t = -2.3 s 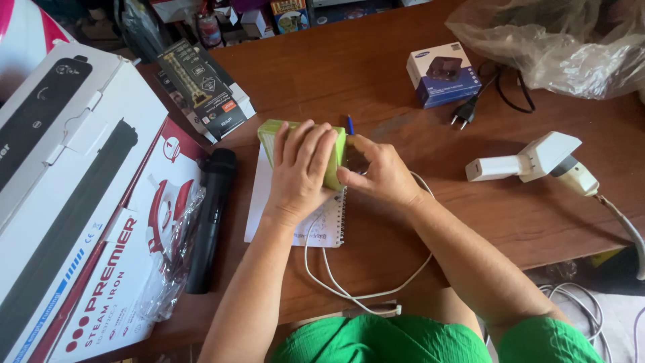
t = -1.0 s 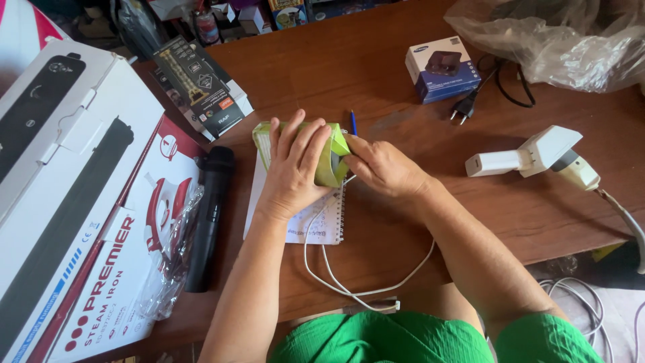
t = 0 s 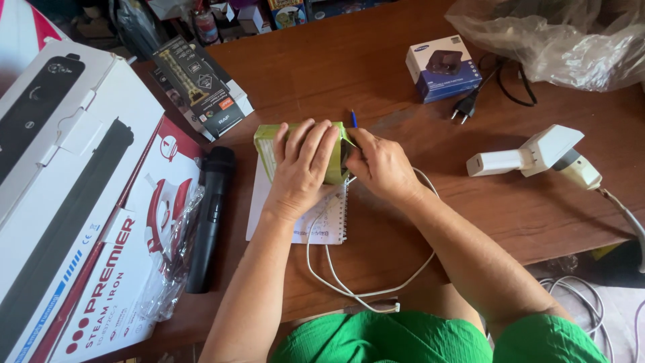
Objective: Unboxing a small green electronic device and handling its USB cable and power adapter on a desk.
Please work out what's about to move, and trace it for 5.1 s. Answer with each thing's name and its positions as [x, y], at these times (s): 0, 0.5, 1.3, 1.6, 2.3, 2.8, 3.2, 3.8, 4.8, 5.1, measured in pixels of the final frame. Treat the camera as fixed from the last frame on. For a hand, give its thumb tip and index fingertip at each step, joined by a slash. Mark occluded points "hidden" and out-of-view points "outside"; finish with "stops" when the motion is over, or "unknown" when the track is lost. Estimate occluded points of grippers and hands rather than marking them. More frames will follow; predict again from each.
lime green cardboard box: [300, 151] [302, 152] [304, 155] [302, 155] [309, 156] [326, 162] [307, 152] [289, 143] [296, 148] [296, 150]
left hand: [326, 154]/[338, 126] [329, 150]/[342, 129] [330, 173]/[341, 130] [328, 174]/[340, 128] [336, 184]/[333, 126] [357, 187]/[346, 133] [344, 172]/[326, 125] [320, 160]/[319, 117] [324, 172]/[327, 117] [323, 172]/[327, 117]
right hand: [347, 154]/[347, 137] [351, 161]/[349, 148] [351, 146]/[346, 125] [354, 136]/[348, 127] [360, 126]/[353, 137] [359, 119]/[352, 142] [361, 119]/[366, 106] [331, 157]/[335, 143] [339, 153]/[347, 153] [337, 156]/[348, 157]

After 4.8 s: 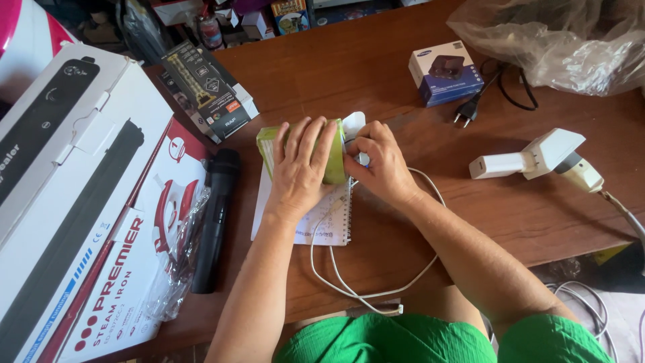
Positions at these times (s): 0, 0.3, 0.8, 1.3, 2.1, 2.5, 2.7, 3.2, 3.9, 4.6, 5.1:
lime green cardboard box: [302, 152] [302, 155] [301, 156] [299, 156] [289, 154] [288, 155] [287, 155] [287, 156] [267, 153] [274, 149] [286, 147]
white plastic tray with green earbuds: hidden hidden [347, 160] [348, 161] [349, 149] [351, 149] [353, 147] [358, 143] [365, 152] [370, 136] [366, 134]
round green earbud charging case: hidden hidden hidden [342, 158] [353, 148] [357, 148] [362, 145] [370, 140] [377, 145] [381, 129] [372, 125]
left hand: [329, 176]/[334, 122] [329, 176]/[334, 123] [325, 178]/[333, 122] [330, 182]/[331, 122] [320, 180]/[314, 117] [321, 182]/[312, 118] [321, 183]/[310, 117] [321, 185]/[309, 118] [299, 173]/[280, 114] [304, 172]/[289, 115] [318, 169]/[292, 122]
right hand: [344, 157]/[352, 158] [342, 161]/[354, 161] [348, 156]/[361, 159] [351, 157]/[364, 160] [372, 147]/[382, 150] [376, 142]/[384, 147] [379, 137]/[385, 143] [389, 127]/[394, 132] [390, 129]/[392, 132] [399, 120]/[400, 116] [385, 119]/[392, 99]

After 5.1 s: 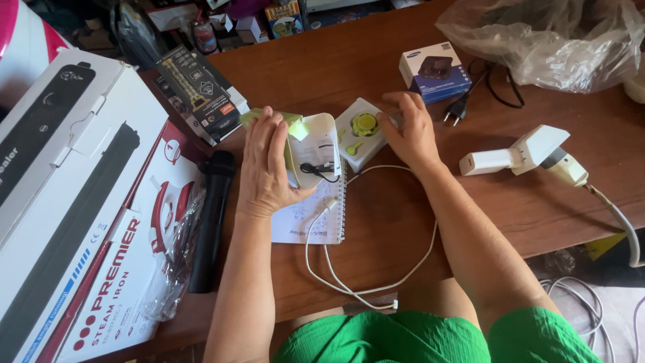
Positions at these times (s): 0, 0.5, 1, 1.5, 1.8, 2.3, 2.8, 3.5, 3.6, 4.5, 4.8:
lime green cardboard box: [280, 146] [259, 129] [256, 148] [257, 166] stops
white USB cable: [388, 287] [388, 287] [388, 287] [388, 287] [419, 276] [442, 281] [440, 257] [441, 249] [439, 249] [432, 250] [421, 246]
left hand: [312, 167]/[285, 120] [307, 148]/[220, 110] [298, 148]/[265, 105] [325, 184]/[319, 159] [329, 217]/[326, 206] [386, 202]/[385, 187] [430, 180]/[434, 171] [448, 176]/[448, 171] [448, 175]/[451, 172] [399, 314]/[395, 307] [399, 306]/[391, 305]
right hand: [378, 118]/[383, 98] [370, 118]/[377, 96] [394, 109]/[387, 92] [458, 142]/[465, 123] [457, 185]/[477, 149] [459, 191]/[469, 141] [478, 195]/[510, 142] [475, 182]/[490, 154] [474, 182]/[488, 155] [478, 176]/[508, 145] [478, 209]/[505, 179]

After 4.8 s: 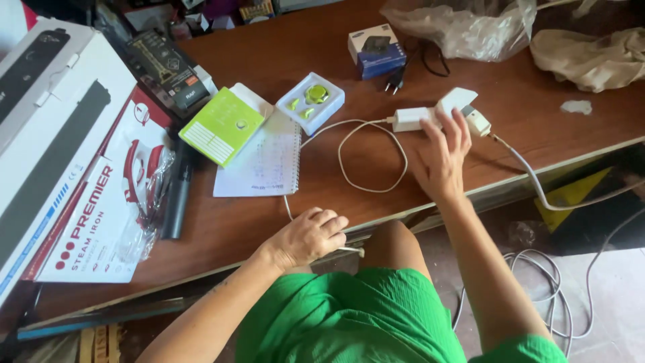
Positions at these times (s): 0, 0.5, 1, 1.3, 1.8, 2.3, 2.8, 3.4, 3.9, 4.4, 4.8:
white plastic tray with green earbuds: [310, 102] [310, 102] [307, 100] [307, 104] [309, 106] [311, 105] [294, 93] [303, 92] stops
round green earbud charging case: [316, 94] [316, 94] [316, 94] [315, 98] [316, 99] [319, 94] [305, 78] [254, 83] stops
white USB cable: [363, 189] [354, 181] [342, 174] [347, 181] [353, 180] [355, 177] [343, 170] [334, 160] stops
left hand: [343, 238]/[337, 238] [349, 174]/[355, 160] [310, 110]/[297, 97] [315, 119]/[278, 87] [318, 125]/[288, 90] [321, 126]/[289, 91] [300, 98]/[289, 79] [240, 73]/[248, 73] [247, 66]/[253, 68] [247, 66]/[249, 66] [248, 71]/[246, 65]
right hand: [407, 152]/[423, 122] [347, 138]/[359, 114] [314, 82]/[318, 73] [313, 106]/[321, 85] [309, 111]/[324, 94] [317, 101]/[324, 89] [300, 88]/[307, 63] [292, 79]/[294, 45] [283, 95]/[282, 80] [282, 95]/[280, 82] [284, 92]/[284, 76]

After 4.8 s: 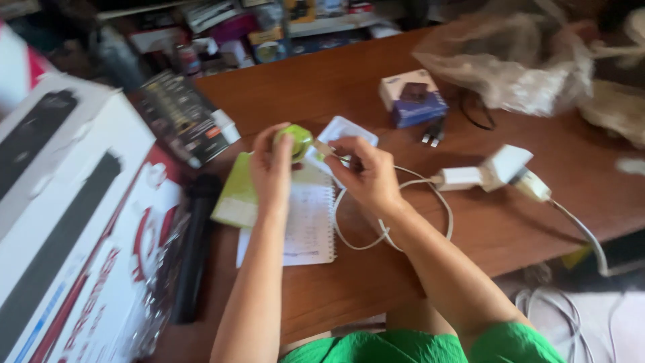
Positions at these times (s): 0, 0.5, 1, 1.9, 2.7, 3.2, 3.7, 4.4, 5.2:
round green earbud charging case: [294, 142] [299, 208] stops
white USB cable: [385, 234] [392, 231] [418, 261] [400, 229] [369, 272] [353, 243] [366, 238] [357, 253] [354, 255]
left hand: [288, 134]/[285, 125] [311, 205]/[301, 203] [323, 211]/[314, 195] outside outside outside outside outside outside
right hand: [330, 159]/[332, 143] [406, 115]/[394, 111] [468, 282]/[460, 217] outside/[443, 343] [427, 270]/[429, 266] [443, 253]/[444, 248] [470, 240]/[468, 231] [428, 259]/[432, 258] [419, 258]/[429, 258]

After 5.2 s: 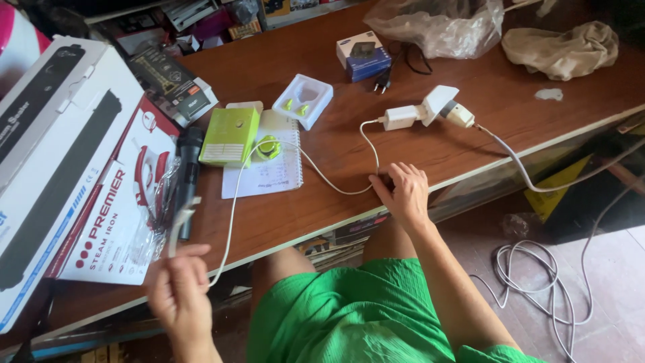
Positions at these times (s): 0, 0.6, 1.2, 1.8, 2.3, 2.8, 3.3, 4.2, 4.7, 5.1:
white USB cable: [307, 158] [302, 172] [337, 184] [340, 204] [339, 215] [341, 207] [307, 145] [290, 143] [335, 198] [346, 181]
left hand: [176, 257]/[207, 262] [111, 297]/[144, 302] [344, 140]/[333, 131] [392, 120]/[382, 129] [366, 126]/[368, 136] [354, 134]/[363, 148] [375, 188]/[363, 198] [345, 176]/[340, 168] [378, 131]/[376, 142] [388, 115]/[386, 125]
right hand: [372, 176]/[381, 177] [380, 167]/[394, 181] [388, 137]/[400, 100] [391, 134]/[393, 112] [397, 133]/[401, 107] [395, 130]/[403, 97] [385, 167]/[384, 172] [364, 168]/[357, 168] [410, 122]/[414, 88] [409, 124]/[406, 99]

